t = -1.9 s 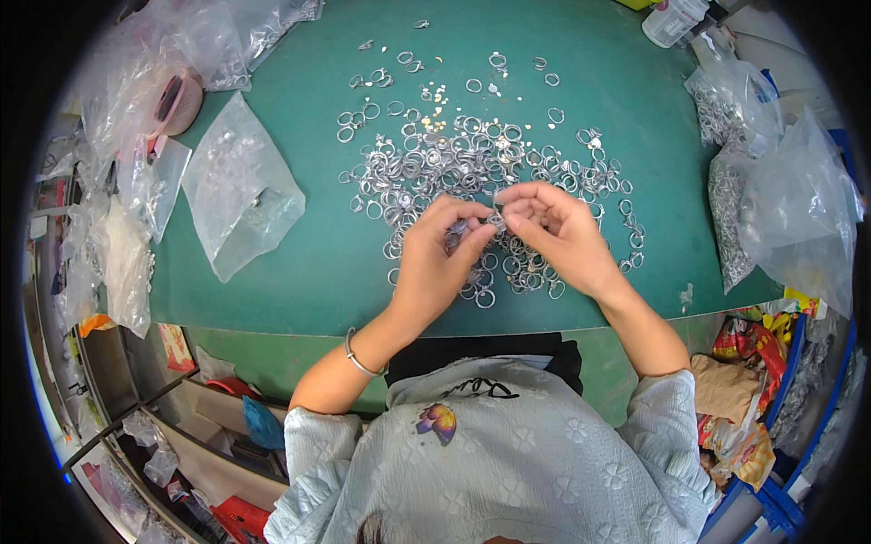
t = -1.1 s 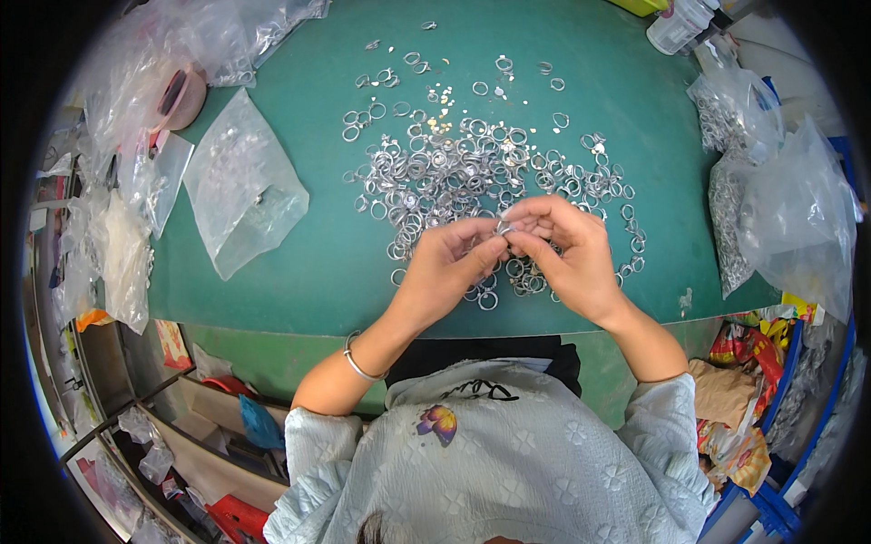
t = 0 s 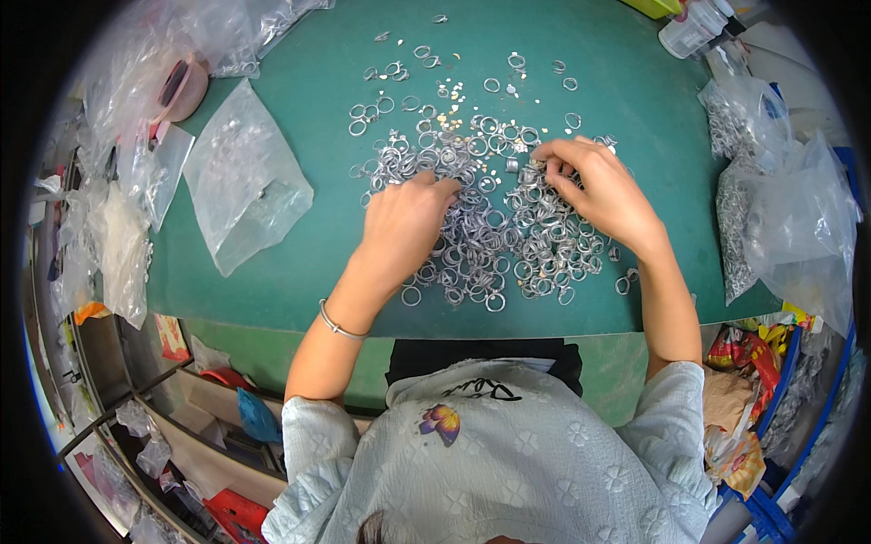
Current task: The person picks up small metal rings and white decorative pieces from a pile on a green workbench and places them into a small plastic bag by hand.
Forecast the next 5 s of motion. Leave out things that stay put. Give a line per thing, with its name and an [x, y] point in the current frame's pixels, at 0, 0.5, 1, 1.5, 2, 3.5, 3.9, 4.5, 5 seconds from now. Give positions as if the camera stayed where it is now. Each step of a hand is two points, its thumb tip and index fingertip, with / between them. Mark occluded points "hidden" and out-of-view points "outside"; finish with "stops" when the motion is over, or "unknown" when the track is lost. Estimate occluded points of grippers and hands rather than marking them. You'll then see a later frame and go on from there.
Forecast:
handful of silver rings: [433, 218] [432, 203] [414, 237] [452, 241] [492, 245] [364, 262] [364, 252] [365, 239] hidden
left hand: [448, 198]/[451, 188] [440, 188]/[455, 178] [427, 204]/[447, 196] [502, 173]/[508, 164] [510, 203]/[525, 219] [388, 243]/[383, 235] [404, 219]/[396, 203] [384, 221]/[385, 211] [481, 323]/[493, 295]
right hand: [553, 179]/[539, 163] [543, 191]/[535, 177] [565, 186]/[554, 166] [545, 212]/[536, 188] [555, 219]/[558, 187] [543, 260]/[533, 240] [551, 210]/[556, 173] [562, 294]/[562, 266] [524, 296]/[545, 223]

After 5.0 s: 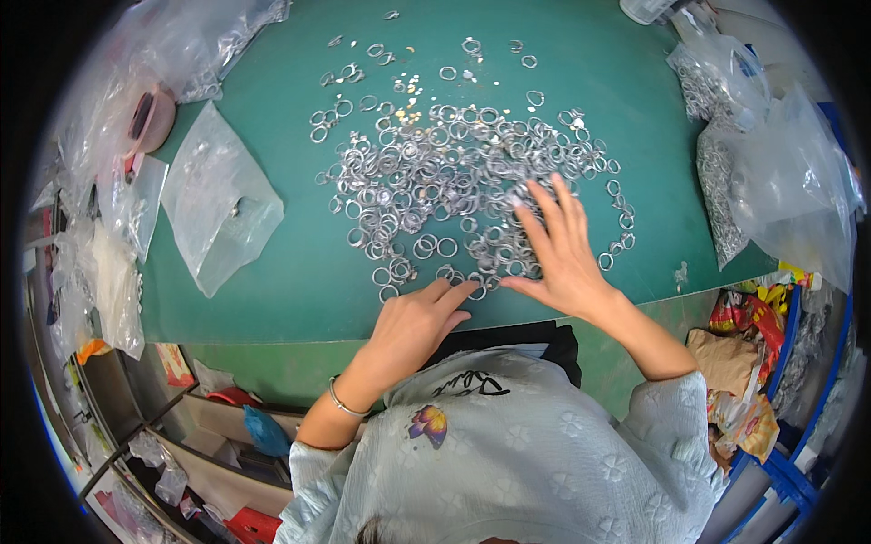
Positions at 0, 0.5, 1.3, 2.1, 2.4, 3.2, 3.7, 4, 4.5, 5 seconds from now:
handful of silver rings: hidden hidden [430, 254] [446, 251] [451, 258] [450, 291] [456, 313] [454, 299] [452, 277] [442, 288]
left hand: [463, 315]/[472, 285] [429, 254]/[437, 239] [454, 239]/[445, 206] [483, 247]/[474, 226] [480, 252]/[473, 248] [461, 247]/[488, 264] [478, 281]/[499, 275] [472, 276]/[490, 263] [441, 232]/[480, 243] [430, 250]/[457, 255]
right hand: [505, 282]/[517, 206] [472, 203]/[464, 173] [493, 205]/[484, 175] [502, 208]/[479, 178] [499, 217]/[481, 186] [485, 281]/[445, 247] [466, 208]/[431, 166] [476, 206]/[449, 161] [483, 250]/[466, 211] [495, 220]/[479, 196]

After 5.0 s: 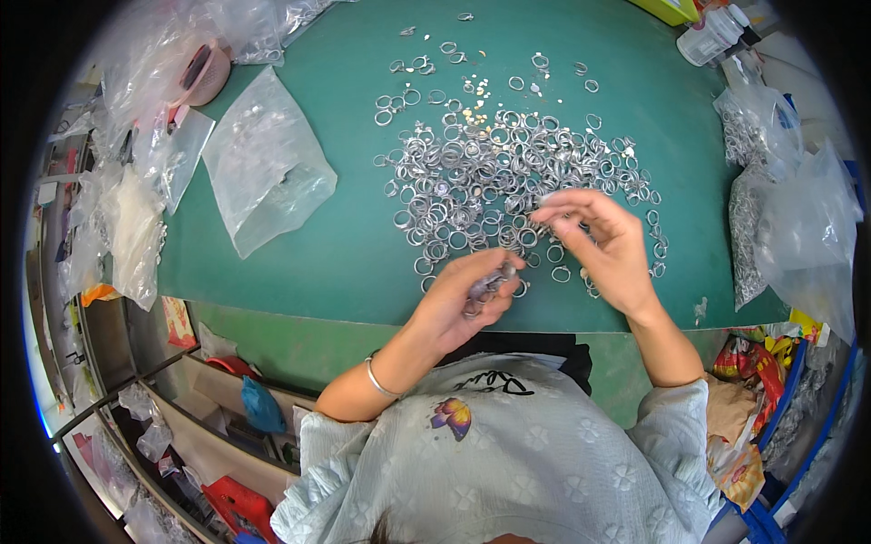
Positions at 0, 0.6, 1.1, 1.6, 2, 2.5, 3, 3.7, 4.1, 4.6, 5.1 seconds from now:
small clear plastic bag: [267, 160] [269, 147] [263, 153] [251, 151] [242, 159] stops
pile of silver rings: [501, 182] [501, 182] [501, 182] [501, 182] [501, 182] [507, 181] [522, 166] [495, 156] [510, 163] [497, 171] [501, 170]
left hand: [483, 247]/[506, 256] [238, 185]/[240, 155] [302, 169]/[275, 140] [268, 126]/[254, 102] [262, 148]/[251, 132] [475, 264]/[482, 205] [518, 304]/[548, 255] [399, 125]/[390, 93] [439, 122]/[453, 109] [451, 58]/[452, 40] [470, 37]/[473, 18]
right hand: [550, 229]/[539, 203] [481, 326]/[447, 303] outside outside [505, 407]/[468, 394] [540, 258]/[526, 232] [648, 227]/[668, 197] [538, 217]/[532, 184] [577, 167]/[578, 131] [562, 96]/[549, 79] [543, 84]/[525, 66]

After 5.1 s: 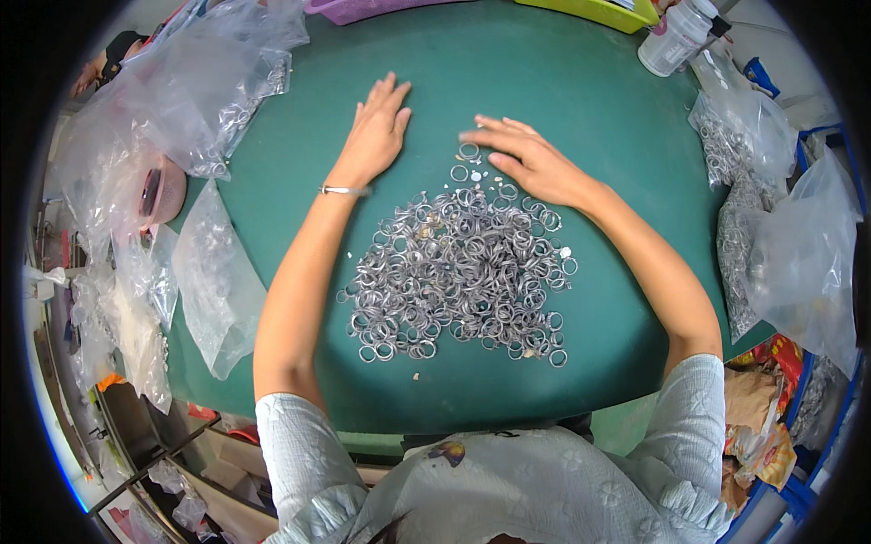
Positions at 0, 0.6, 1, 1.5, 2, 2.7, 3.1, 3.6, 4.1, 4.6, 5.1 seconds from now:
small flat silver piece: hidden hidden hidden [534, 221] [702, 266] [696, 277] stops
small bunch of silver rings: hidden hidden hidden hidden hidden [580, 312] [579, 336] [523, 408] [519, 388] [509, 389] [500, 389]
left hand: [407, 117]/[408, 90] [404, 228]/[420, 202] [406, 291]/[423, 275] [409, 317]/[429, 299] [439, 315]/[455, 282] [450, 303]/[474, 273] [516, 406]/[533, 382] [522, 396]/[542, 384] [516, 390]/[522, 361] [490, 375]/[504, 354] [510, 390]/[524, 375]
right hand: [492, 161]/[470, 143] [486, 197]/[465, 176] [497, 197]/[479, 183] [544, 213]/[523, 195] [696, 270]/[705, 249] [581, 323]/[580, 301] [578, 347]/[578, 322] [559, 361]/[567, 339] [571, 344]/[567, 324] [551, 368]/[557, 337] [533, 348]/[529, 317]

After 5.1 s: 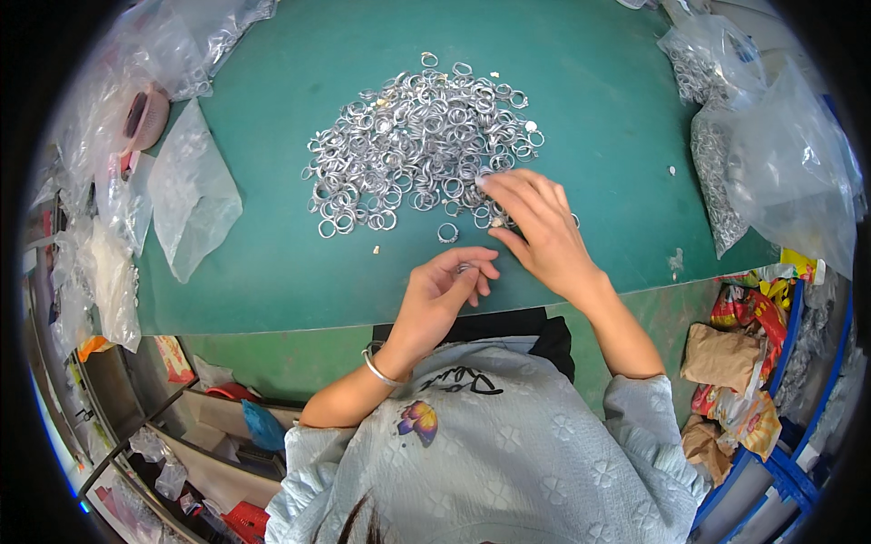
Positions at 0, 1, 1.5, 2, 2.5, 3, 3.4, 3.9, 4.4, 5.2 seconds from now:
small bunch of silver rings: [467, 271] hidden hidden hidden hidden hidden hidden [394, 256] [374, 272] [319, 208]
ornamented silver ring: [448, 233] [448, 233] [454, 241] [387, 258] [392, 266] stops
silver ring: hidden [511, 233] [512, 225] [569, 223] stops
left hand: [477, 270]/[493, 256] [437, 258]/[434, 237] [442, 257]/[445, 246] [386, 269]/[386, 242] [356, 218]/[340, 189] [331, 189]/[324, 170] [323, 184]/[323, 165] [391, 219]/[428, 222] [372, 245]/[396, 225] [336, 187]/[334, 181]
right hand: [502, 226]/[494, 181] [516, 243]/[519, 232] [517, 236]/[522, 213] [451, 229]/[426, 186] [432, 187]/[420, 154] [460, 220]/[438, 193] [380, 136]/[380, 131] [385, 142]/[378, 112] [434, 187]/[417, 161] [410, 174]/[403, 152]

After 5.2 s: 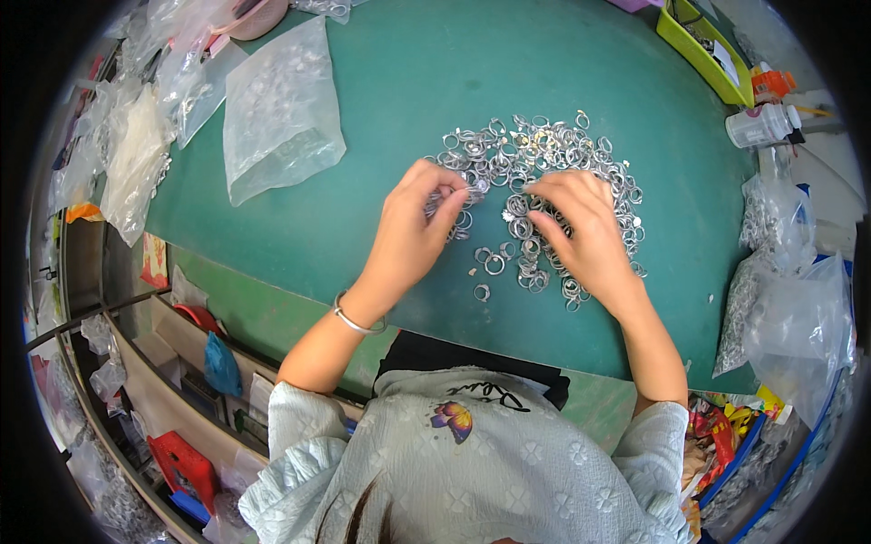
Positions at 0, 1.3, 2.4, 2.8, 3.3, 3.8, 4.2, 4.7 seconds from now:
pile of silver rings: [533, 194] [535, 193] [543, 191] [556, 201] [556, 201] [555, 193] [541, 194] [542, 195]
small bunch of silver rings: [435, 204] hidden hidden [545, 353] [721, 289] [727, 270] [731, 255] [731, 255]
left hand: [464, 193]/[463, 186] [483, 282]/[501, 279] [417, 260]/[432, 255] [526, 305]/[561, 305] [568, 339]/[594, 310] [581, 261]/[603, 241] [512, 228]/[546, 218] [469, 204]/[497, 191]
right hand: [534, 217]/[539, 195] [505, 183]/[499, 173] [540, 269]/[542, 231] [527, 341]/[534, 300] [708, 264]/[713, 254] [709, 238]/[719, 226] [633, 281]/[638, 267] [642, 290]/[637, 282]

